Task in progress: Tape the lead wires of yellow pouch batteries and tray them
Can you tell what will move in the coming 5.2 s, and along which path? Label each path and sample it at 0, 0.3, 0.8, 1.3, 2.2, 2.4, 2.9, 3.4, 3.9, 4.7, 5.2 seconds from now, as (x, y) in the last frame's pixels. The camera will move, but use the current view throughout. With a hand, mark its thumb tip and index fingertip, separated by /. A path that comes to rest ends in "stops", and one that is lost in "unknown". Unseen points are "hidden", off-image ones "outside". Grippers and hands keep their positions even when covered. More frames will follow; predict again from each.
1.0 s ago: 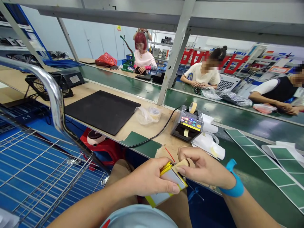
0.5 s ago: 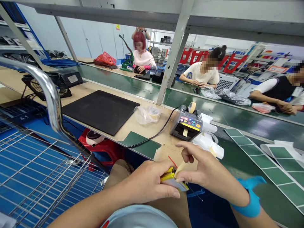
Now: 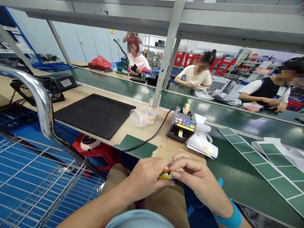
yellow pouch battery with lead wires: (166, 175) (165, 173) (160, 165) (163, 174) (165, 172) (163, 171) (153, 166) (155, 174) (155, 180) (157, 182) (159, 167)
strip of beige masking tape: (177, 170) (176, 173) (169, 156) (165, 172) (166, 164) (164, 164) (153, 149) (158, 158) (159, 164) (161, 167) (156, 161)
strip of beige masking tape: (181, 133) (181, 133) (181, 133) (181, 133) (181, 133) (181, 133) (180, 134) (171, 149) (172, 148) (172, 177) (171, 160)
left hand: (175, 180)/(168, 174) (174, 175)/(169, 170) (170, 167)/(166, 160) (169, 176)/(167, 167) (174, 180)/(168, 172) (171, 179)/(166, 174) (161, 165)/(156, 156) (164, 177)/(159, 167) (164, 184)/(161, 174) (166, 192)/(160, 180) (167, 176)/(161, 167)
right hand: (172, 172)/(171, 173) (174, 170)/(170, 171) (173, 166)/(167, 161) (171, 174)/(166, 174) (177, 173)/(168, 165) (174, 180)/(163, 168) (181, 132)/(174, 138) (173, 166)/(173, 160) (175, 162)/(175, 159) (173, 179)/(184, 184) (182, 166)/(173, 150)

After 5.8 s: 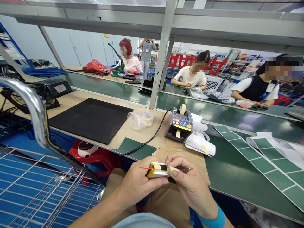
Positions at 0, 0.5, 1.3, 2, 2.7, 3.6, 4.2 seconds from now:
yellow pouch battery with lead wires: (159, 171) (156, 162) (162, 177) (165, 175) (163, 168) (162, 170) (167, 175)
strip of beige masking tape: (157, 167) (152, 155) (159, 181) (162, 179) (160, 165) (160, 168) (165, 172)
strip of beige masking tape: (171, 170) (166, 154) (169, 171) (172, 171) (172, 164) (170, 166) (176, 172)
left hand: (167, 179)/(161, 170) (162, 167)/(158, 161) (163, 176)/(164, 170) (165, 173)/(167, 169) (169, 178)/(164, 167) (168, 177)/(165, 166) (172, 187)/(164, 148)
right hand: (171, 171)/(171, 169) (176, 162)/(178, 154) (172, 175)/(174, 180) (174, 173)/(173, 176) (175, 170)/(172, 167) (175, 176)/(169, 169) (174, 178)/(171, 167)

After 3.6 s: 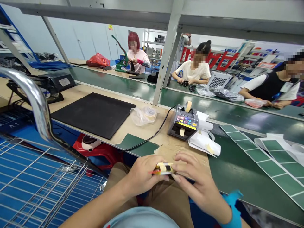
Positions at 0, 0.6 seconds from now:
yellow pouch battery with lead wires: (163, 170) (169, 175)
strip of beige masking tape: (161, 167) (167, 173)
strip of beige masking tape: (173, 168) (178, 174)
left hand: (170, 177)/(167, 166) (174, 188)/(167, 148)

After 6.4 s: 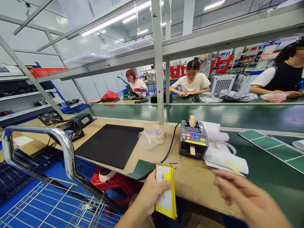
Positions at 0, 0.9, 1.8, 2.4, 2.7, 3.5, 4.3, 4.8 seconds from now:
yellow pouch battery with lead wires: (165, 191) (179, 191) (164, 198) (175, 216) (175, 218) (176, 196) (184, 202) (182, 207)
strip of beige masking tape: (192, 151) (192, 151) (192, 149) (187, 192) (185, 189) (184, 185) (185, 192) (183, 195)
left hand: (174, 184)/(171, 172) (186, 206)/(184, 191) (174, 191)/(170, 179) (188, 227)/(185, 201) outside/(184, 204) (185, 206)/(186, 194) (192, 216)/(187, 201) (190, 220)/(185, 208)

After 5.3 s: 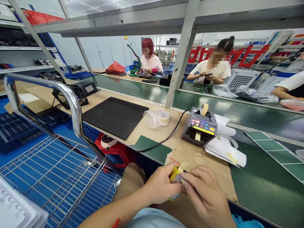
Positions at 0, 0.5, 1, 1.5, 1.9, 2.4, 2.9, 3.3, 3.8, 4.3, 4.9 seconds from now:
yellow pouch battery with lead wires: (176, 181) (177, 175) (180, 179) (184, 184) (185, 185) (185, 182) (180, 182) (172, 171) (170, 175) (173, 184) (178, 189)
strip of beige masking tape: (183, 167) (183, 168) (187, 170) (187, 182) (189, 185) (189, 178) (184, 175) (170, 154) (171, 158) (177, 169) (182, 175)
strip of beige masking tape: (198, 136) (198, 136) (198, 136) (198, 136) (198, 136) (198, 136) (198, 136) (198, 136) (200, 147) (206, 189) (200, 187)
left hand: (187, 190)/(184, 177) (183, 184)/(184, 174) (187, 189)/(186, 180) (188, 181)/(192, 179) (189, 182)/(193, 179) (191, 196)/(189, 184) (189, 198)/(187, 186) (181, 172)/(176, 160) (177, 181)/(175, 165) (181, 196)/(180, 178) (186, 204)/(182, 187)
right hand: (190, 182)/(183, 177) (188, 181)/(180, 175) (195, 181)/(189, 175) (193, 188)/(192, 192) (195, 188)/(190, 187) (199, 182)/(190, 177) (196, 195)/(185, 187) (205, 140)/(198, 143) (199, 164)/(197, 157) (211, 184)/(225, 196) (198, 187)/(217, 194)

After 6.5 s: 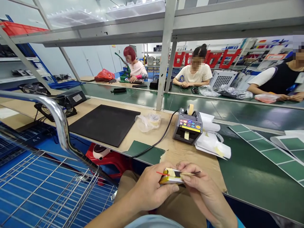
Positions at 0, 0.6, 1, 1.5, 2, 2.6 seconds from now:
yellow pouch battery with lead wires: (171, 177) (171, 171) (175, 177) (176, 178) (176, 174) (172, 178)
strip of beige masking tape: (171, 173) (170, 166) (173, 178) (174, 179) (174, 171) (170, 165)
strip of beige masking tape: (185, 175) (182, 162) (183, 174) (184, 175) (185, 174) (181, 168)
left hand: (177, 188)/(177, 175) (174, 179)/(175, 168) (173, 177)/(181, 172) (174, 177)/(181, 172) (177, 184)/(179, 173) (183, 181)/(176, 168)
right hand: (184, 176)/(184, 175) (189, 170)/(184, 165) (188, 177)/(186, 180) (187, 176)/(185, 177) (193, 176)/(182, 170) (183, 182)/(179, 166)

